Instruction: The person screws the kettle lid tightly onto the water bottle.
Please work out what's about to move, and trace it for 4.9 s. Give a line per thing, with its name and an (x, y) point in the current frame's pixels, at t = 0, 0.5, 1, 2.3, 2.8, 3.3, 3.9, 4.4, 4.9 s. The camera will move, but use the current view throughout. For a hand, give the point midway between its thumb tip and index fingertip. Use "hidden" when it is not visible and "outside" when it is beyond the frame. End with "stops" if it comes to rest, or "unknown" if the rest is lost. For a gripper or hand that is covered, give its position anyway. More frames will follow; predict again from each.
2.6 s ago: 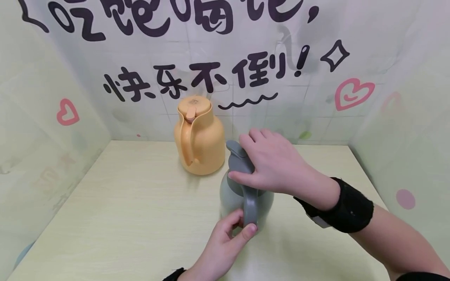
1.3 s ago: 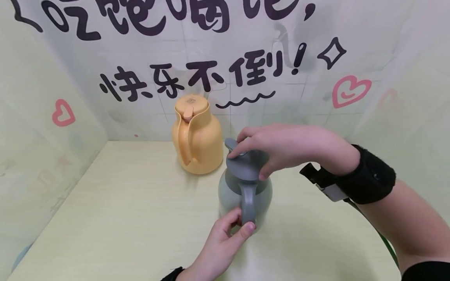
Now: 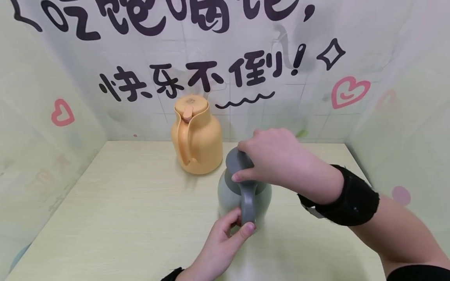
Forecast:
right hand: (236, 171) (236, 163) (240, 168) (238, 167) (236, 169) (237, 170) (238, 170) (238, 168) (247, 165)

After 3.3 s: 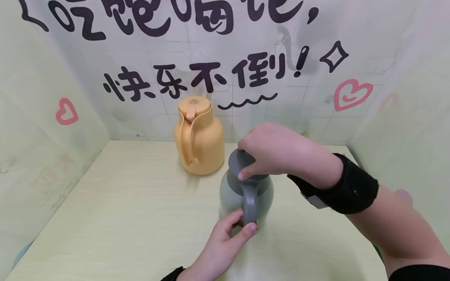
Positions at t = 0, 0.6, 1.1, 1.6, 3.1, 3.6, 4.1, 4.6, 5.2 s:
right hand: (240, 170) (240, 170) (241, 168) (250, 165) (243, 176) stops

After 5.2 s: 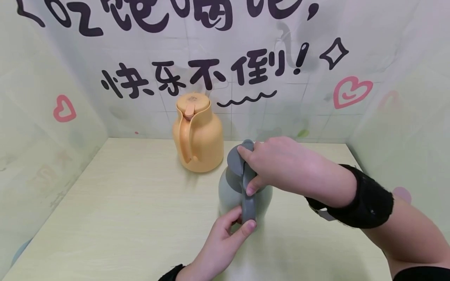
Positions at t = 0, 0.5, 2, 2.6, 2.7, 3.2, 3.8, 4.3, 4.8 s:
gray-green thermos kettle: (245, 194) (246, 195) (247, 195) (246, 194) (246, 194) (246, 194) (245, 194) (230, 194) (206, 189)
dark gray kettle lid: (247, 160) (248, 160) (249, 160) (249, 160) (249, 160) (249, 159) (245, 159) (228, 159) (199, 152)
left hand: (250, 222) (249, 223) (250, 222) (250, 220) (250, 220) (250, 219) (245, 218) (225, 220) (195, 214)
right hand: (242, 176) (238, 173) (269, 177) (256, 196) (255, 197) (254, 198) (253, 198) (239, 197) (217, 190)

